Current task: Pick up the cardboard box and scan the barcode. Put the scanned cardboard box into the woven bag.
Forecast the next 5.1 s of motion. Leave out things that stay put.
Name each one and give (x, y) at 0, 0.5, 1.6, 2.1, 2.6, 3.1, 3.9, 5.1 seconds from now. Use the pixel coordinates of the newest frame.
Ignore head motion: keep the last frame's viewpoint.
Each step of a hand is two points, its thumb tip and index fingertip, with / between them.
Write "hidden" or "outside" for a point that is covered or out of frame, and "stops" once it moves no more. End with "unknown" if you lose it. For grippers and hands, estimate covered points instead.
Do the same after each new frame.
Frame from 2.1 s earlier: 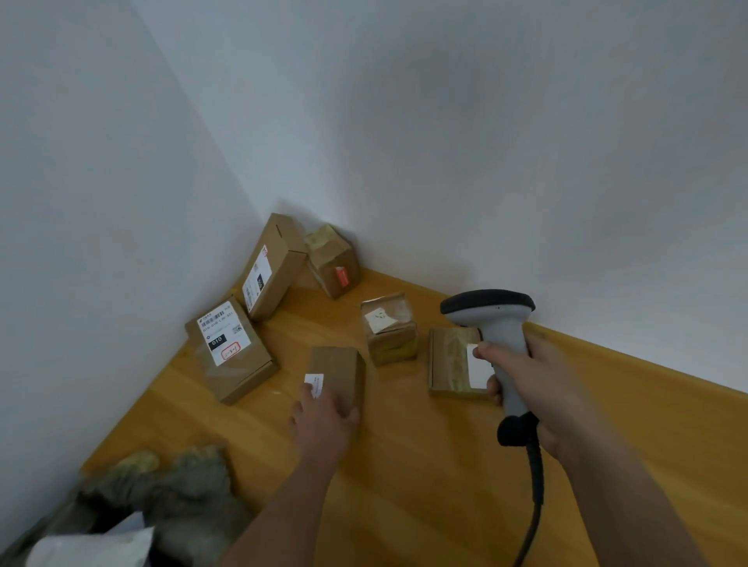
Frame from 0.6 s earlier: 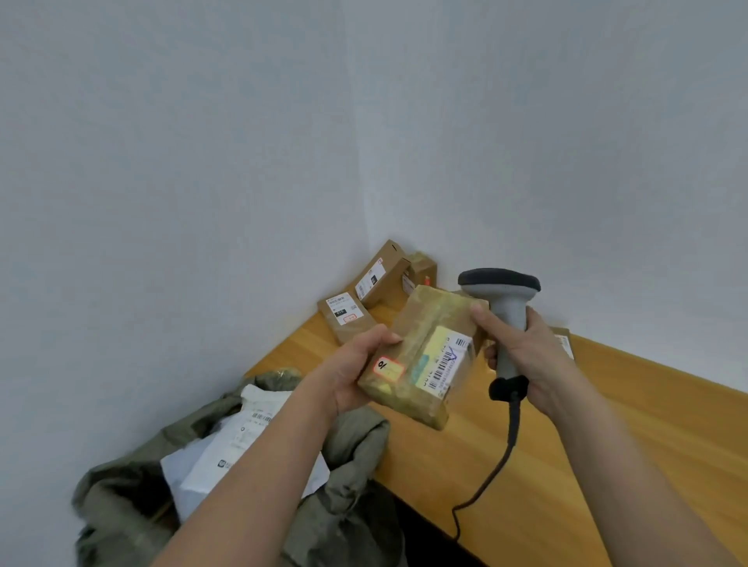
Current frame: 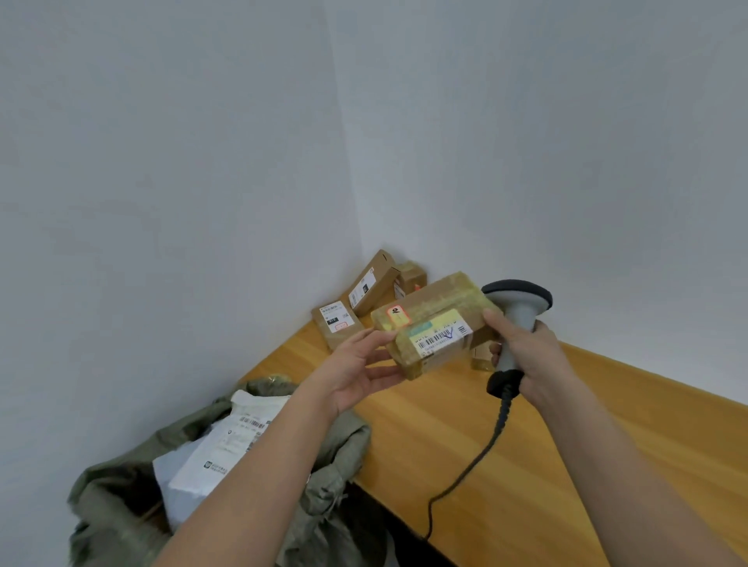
gray barcode scanner: (515, 325) (514, 295) (536, 290) (397, 389) (345, 425) (345, 397) (314, 400) (298, 403)
taped cardboard box with yellow label and red sticker: (435, 324) (372, 318) (355, 347) (259, 444) (256, 450) (279, 472) hidden hidden
green woven bag: (228, 485) (228, 485) (228, 485) (228, 485) (260, 534) (276, 531) (278, 540) (257, 526)
left hand: (400, 339)/(399, 333) (354, 329)/(346, 330) (342, 354)/(322, 358) (236, 448)/(230, 450) (244, 449)/(236, 432) (242, 427)/(236, 425) (105, 473)/(108, 488) (59, 444)/(74, 446)
right hand: (485, 308)/(496, 320) (505, 266)/(490, 294) (504, 290)/(500, 293) (370, 397)/(377, 388) (319, 428)/(325, 430) (319, 414)/(344, 400) (296, 419)/(295, 418) (278, 413)/(285, 409)

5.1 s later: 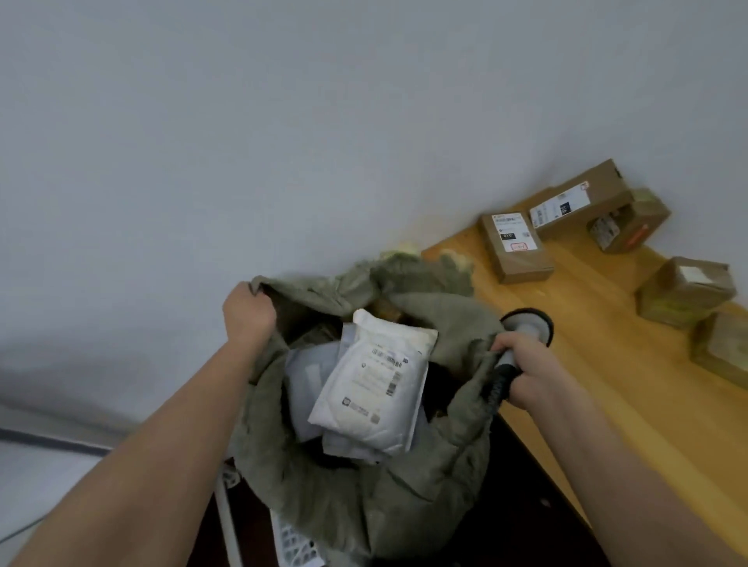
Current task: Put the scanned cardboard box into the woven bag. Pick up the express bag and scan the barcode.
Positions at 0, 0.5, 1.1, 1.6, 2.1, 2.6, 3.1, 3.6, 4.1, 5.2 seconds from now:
gray barcode scanner: (519, 348) (565, 339) (603, 368) (647, 399) (690, 412) outside outside outside outside outside
long taped cardboard box with white label: (723, 346) (723, 346) (723, 346) (723, 346) (723, 346) (723, 346) (723, 346) outside (739, 416) (544, 258)
green woven bag: (368, 403) (370, 393) (388, 414) (397, 405) (399, 387) (383, 367) stops
left hand: (249, 290)/(261, 297) (206, 252)/(216, 262) (316, 299)/(310, 256) (386, 306)/(390, 251) (426, 310)/(423, 259) (652, 330)/(649, 320) (736, 374)/outside outside/(730, 319) outside/(714, 399) (578, 304)/(539, 297)
right hand: (490, 350)/(495, 346) (534, 347)/(536, 337) (568, 370)/(580, 369) (610, 401)/(624, 395) (648, 414)/(654, 402) outside outside outside outside outside

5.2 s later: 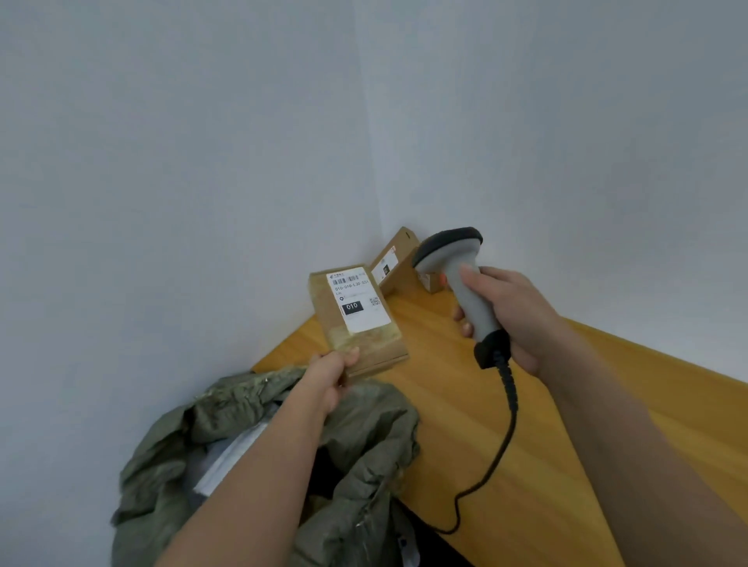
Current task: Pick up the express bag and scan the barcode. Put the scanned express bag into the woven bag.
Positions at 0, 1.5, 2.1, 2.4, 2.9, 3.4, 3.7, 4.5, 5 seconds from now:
gray barcode scanner: (465, 286) (369, 332) (404, 337) (426, 287) (434, 278) (414, 327) (418, 317) (395, 310) (340, 286)
long taped cardboard box with white label: (356, 318) (285, 483) (317, 488) stops
flat cardboard box with red-stamped label: (359, 309) (359, 309) (359, 309) (359, 309) (359, 309) (377, 355) (387, 333) (316, 328) (279, 342)
left hand: (362, 352)/(345, 354) (252, 454)/(242, 464) (279, 419)/(259, 437) (298, 359)/(299, 363) (375, 338)/(366, 315) (374, 342)/(356, 357) (378, 335)/(365, 329) (307, 365)/(304, 348) (276, 387)/(271, 366)
right hand: (457, 264)/(444, 278) (349, 313)/(353, 329) (388, 319)/(391, 334) (412, 271)/(414, 284) (422, 269)/(423, 279) (402, 330)/(409, 323) (404, 319)/(415, 311) (377, 295)/(386, 303) (326, 260)/(323, 287)

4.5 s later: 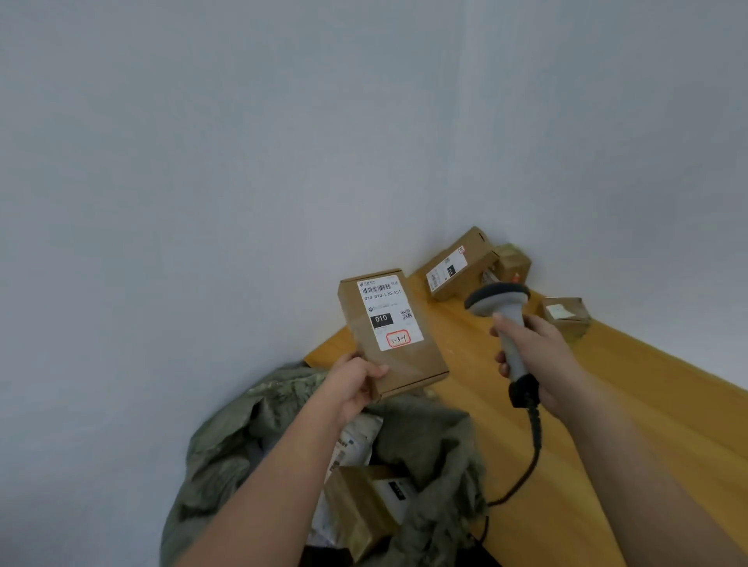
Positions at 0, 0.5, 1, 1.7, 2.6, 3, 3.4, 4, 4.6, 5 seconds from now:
gray barcode scanner: (508, 331) (510, 313) (630, 282) (563, 332) (427, 417) (334, 455) (466, 399) (673, 335) (661, 353) (644, 330)
flat cardboard box with red-stamped label: (392, 332) (358, 339) (369, 341) (344, 392) (354, 446) (333, 559) stops
green woven bag: (327, 474) (327, 474) (327, 474) (327, 474) (344, 534) (342, 528) (335, 522) (306, 441) stops
left hand: (387, 374)/(380, 353) (359, 398)/(349, 371) (382, 401)/(366, 374) (342, 430)/(343, 419) (214, 563)/(211, 566) outside/(80, 527) (249, 475)/(226, 458) (508, 334)/(499, 311) (565, 336)/(546, 303) (552, 344)/(565, 303)
right hand: (490, 312)/(495, 320) (504, 279)/(479, 308) (630, 236)/(567, 280) (523, 325)/(522, 329) (384, 415)/(433, 400) (296, 468)/(340, 430) (433, 394)/(473, 374) (643, 320)/(669, 325) (638, 337)/(660, 343) (628, 297)/(631, 320)

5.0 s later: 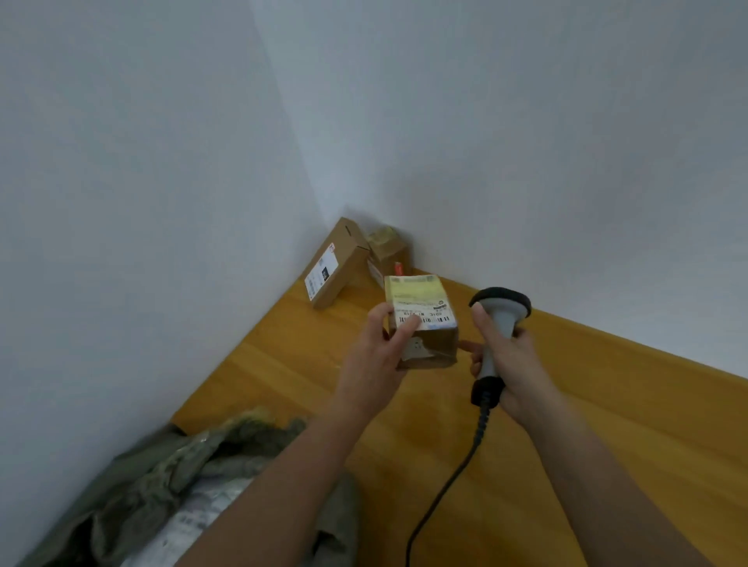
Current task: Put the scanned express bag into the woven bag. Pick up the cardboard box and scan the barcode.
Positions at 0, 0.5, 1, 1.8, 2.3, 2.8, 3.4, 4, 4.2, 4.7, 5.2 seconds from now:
gray barcode scanner: (497, 333) (413, 442) (356, 454) (443, 480) (466, 447) (437, 508) outside outside outside (301, 467) (398, 260)
small taped cardboard box with yellow label: (421, 319) (341, 392) (247, 405) (362, 472) (366, 384) (268, 398) (249, 414) (232, 553) outside stops
left hand: (411, 364)/(410, 318) (303, 505)/(272, 399) (218, 483)/(226, 452) (333, 479)/(304, 406) (359, 531)/(329, 438) (275, 465)/(257, 455) (256, 486)/(242, 473) outside outside (185, 520)/(187, 514) (298, 330)/(286, 309)
right hand: (470, 303)/(489, 318) (338, 457)/(408, 399) (306, 447)/(340, 429) (379, 562)/(413, 457) (393, 444)/(423, 435) (413, 487)/(381, 485) unknown

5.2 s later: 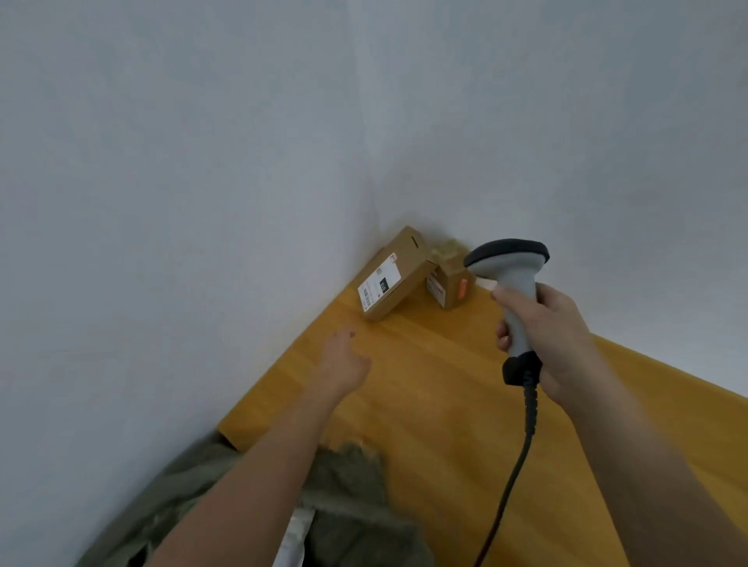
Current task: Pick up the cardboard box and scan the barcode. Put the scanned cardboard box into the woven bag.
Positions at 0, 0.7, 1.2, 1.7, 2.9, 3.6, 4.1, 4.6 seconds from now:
gray barcode scanner: (515, 298) (516, 290) (510, 313) (523, 479) outside hidden hidden outside
larger flat cardboard box with white label: (394, 274) (400, 275) (421, 302) (386, 378) (451, 420) (373, 446) (394, 448) (462, 551)
left hand: (365, 353)/(350, 326) (413, 289)/(417, 241) (412, 350)/(480, 310) (342, 469)/(477, 502) (469, 517)/(429, 468) (392, 521)/(376, 488) (409, 529)/(394, 488) outside
right hand: (490, 285)/(492, 291) (501, 280)/(500, 284) (490, 287)/(489, 299) (463, 477)/(473, 436) outside/(740, 461) unknown

